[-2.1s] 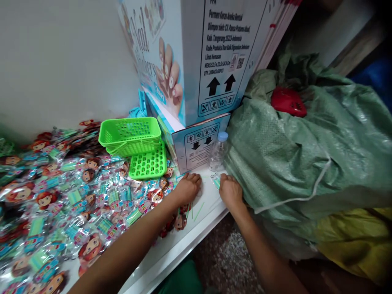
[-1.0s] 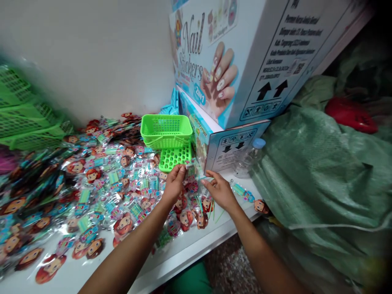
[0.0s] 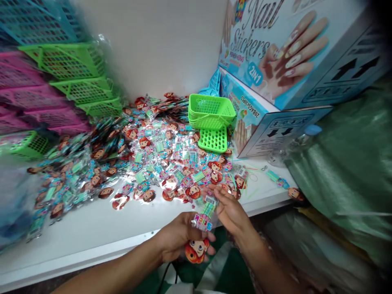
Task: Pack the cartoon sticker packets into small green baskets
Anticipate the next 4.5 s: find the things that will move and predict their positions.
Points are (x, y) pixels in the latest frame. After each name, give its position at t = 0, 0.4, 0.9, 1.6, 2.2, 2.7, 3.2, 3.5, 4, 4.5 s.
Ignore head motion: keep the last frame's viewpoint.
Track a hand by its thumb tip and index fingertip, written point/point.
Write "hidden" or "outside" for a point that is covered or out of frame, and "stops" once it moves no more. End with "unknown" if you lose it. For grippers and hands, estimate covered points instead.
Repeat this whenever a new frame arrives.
red-haired cartoon packet with green sticks: (202, 225) (199, 239) (203, 231) (193, 245) stops
left hand: (213, 235)/(212, 222) (211, 258)/(212, 253) (210, 222)/(207, 223) (197, 226)/(194, 227) (193, 225)/(192, 232) (196, 226)/(191, 232) (199, 228)/(196, 233) (195, 224)/(193, 226) (193, 225)/(190, 229) (195, 228)/(191, 230)
right hand: (214, 190)/(211, 187) (213, 202)/(206, 200) (214, 211)/(216, 218) (201, 212)/(208, 218) (199, 213)/(204, 218) (198, 213)/(204, 219) (199, 217)/(203, 221) (199, 218)/(204, 223) (198, 219)/(207, 225) unknown

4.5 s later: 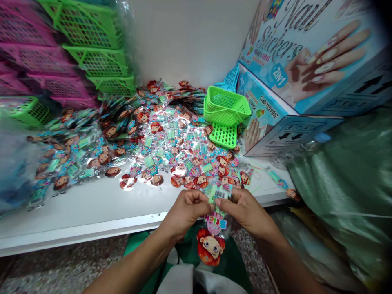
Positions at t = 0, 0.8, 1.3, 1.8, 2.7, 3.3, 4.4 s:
red-haired cartoon packet with green sticks: (215, 225) (215, 227) (214, 228) (214, 228) (214, 220) (221, 208) (218, 218)
left hand: (216, 208)/(210, 210) (213, 207)/(210, 212) (210, 207)/(209, 212) (211, 206)/(210, 213) (211, 206)/(211, 213) (211, 208)/(219, 209) (226, 218)/(223, 221)

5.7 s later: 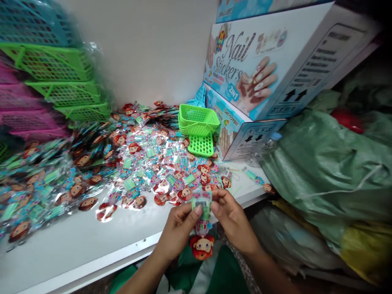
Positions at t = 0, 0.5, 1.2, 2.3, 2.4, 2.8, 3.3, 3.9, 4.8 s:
red-haired cartoon packet with green sticks: (202, 225) (219, 221) (207, 215) (197, 212) (197, 212) (204, 213) (181, 210) (196, 222) (241, 190)
left hand: (202, 211)/(207, 217) (217, 194)/(219, 194) (216, 205)/(211, 211) (206, 214)/(203, 222) (207, 213)/(206, 219) (202, 214)/(208, 214) (206, 218)/(207, 224) (210, 211)/(206, 213) (230, 204)/(218, 181)
right hand: (211, 205)/(207, 201) (221, 213)/(219, 221) (220, 210)/(216, 199) (229, 199)/(231, 204) (230, 200)/(232, 204) (220, 210)/(212, 200) (215, 215)/(212, 219) (264, 212)/(258, 209) (251, 187)/(245, 189)

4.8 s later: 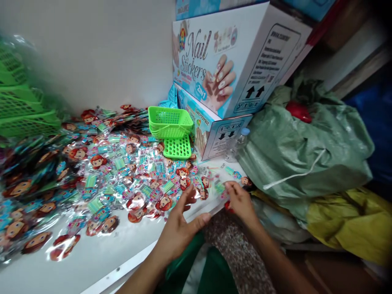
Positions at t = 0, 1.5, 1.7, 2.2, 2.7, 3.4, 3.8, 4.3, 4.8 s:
red-haired cartoon packet with green sticks: (218, 191) (234, 172) stops
red-haired cartoon packet without sticks: hidden (188, 197) (193, 222) (159, 223) (155, 225) (154, 225) (158, 227) (164, 225) (162, 223)
bunch of thin green sticks: (209, 183) (209, 183) (209, 183) (209, 183) (209, 183) (209, 183) (209, 178) (206, 174) (207, 166)
left hand: (205, 211)/(193, 186) (176, 200)/(171, 193) (188, 229)/(189, 201) (168, 208)/(170, 206) (160, 207)/(164, 208) (160, 208)/(164, 209) (164, 209)/(166, 211) (169, 209)/(171, 210) (166, 208)/(168, 209)
right hand: (228, 186)/(224, 188) (208, 202)/(208, 206) (201, 208)/(201, 217) (205, 172)/(201, 168) (200, 170)/(199, 167) (197, 159)/(202, 159) (212, 180)/(209, 180) (215, 184)/(213, 186) (214, 171)/(215, 165)

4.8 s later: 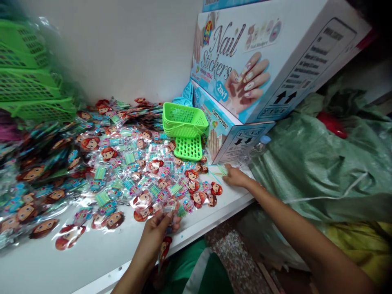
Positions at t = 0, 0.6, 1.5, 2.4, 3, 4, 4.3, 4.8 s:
red-haired cartoon packet without sticks: (169, 228) (165, 229) (175, 228) (174, 228) (185, 225) (204, 196) (211, 203) (208, 208)
bunch of thin green sticks: (218, 171) (217, 170) (230, 184) (220, 172) (231, 188) (224, 208) (235, 214) (229, 223)
left hand: (175, 212)/(176, 213) (172, 212)/(174, 213) (181, 212)/(182, 212) (181, 212)/(183, 213) (193, 208)/(193, 209) (215, 197)/(210, 202) (223, 211)/(216, 217) (214, 209)/(217, 212)
right hand: (224, 177)/(225, 170) (218, 174)/(220, 173) (226, 185)/(221, 186) (220, 176)/(222, 174) (231, 178)/(226, 180) (216, 208)/(214, 222) (225, 208)/(220, 214) (222, 224)/(225, 232)

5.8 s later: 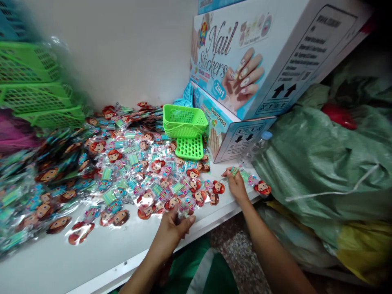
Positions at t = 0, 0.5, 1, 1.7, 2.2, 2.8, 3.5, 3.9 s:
red-haired cartoon packet without sticks: (182, 214) (173, 203) (145, 222) (156, 240) (164, 238) (151, 225) (158, 223) (157, 221)
bunch of thin green sticks: (233, 172) (196, 202) (172, 219) (211, 213) (198, 228) (183, 224) (177, 224) (175, 228)
thin turquoise stick: hidden hidden hidden hidden (179, 268) (158, 262) (155, 261) hidden
left hand: (195, 217)/(192, 216) (185, 204)/(186, 202) (159, 224)/(159, 231) (167, 238)/(160, 246) (183, 240)/(178, 248) (169, 229)/(166, 234) (173, 230)/(172, 225) (170, 234)/(167, 235)
right hand: (228, 170)/(224, 172) (190, 211)/(191, 223) (164, 232)/(163, 243) (204, 225)/(201, 232) (191, 241)/(190, 250) (175, 240)/(183, 256) (171, 239)/(175, 249) (169, 240)/(178, 254)

